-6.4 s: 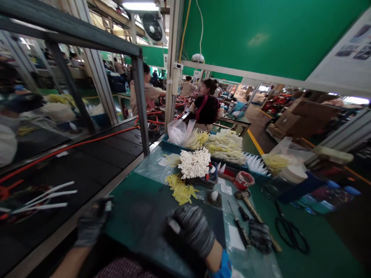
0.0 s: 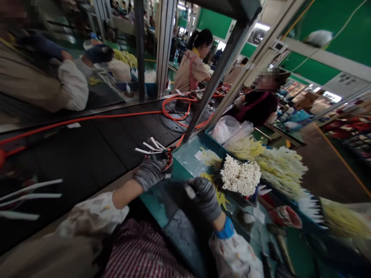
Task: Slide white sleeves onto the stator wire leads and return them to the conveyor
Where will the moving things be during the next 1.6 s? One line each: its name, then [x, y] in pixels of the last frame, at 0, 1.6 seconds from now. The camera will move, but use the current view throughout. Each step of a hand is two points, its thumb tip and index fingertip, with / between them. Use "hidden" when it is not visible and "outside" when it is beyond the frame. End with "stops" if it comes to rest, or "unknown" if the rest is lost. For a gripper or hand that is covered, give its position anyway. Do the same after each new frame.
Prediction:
left hand: [167, 173]/[165, 164] [167, 151]/[169, 146]
right hand: [186, 185]/[183, 186] [183, 174]/[189, 160]

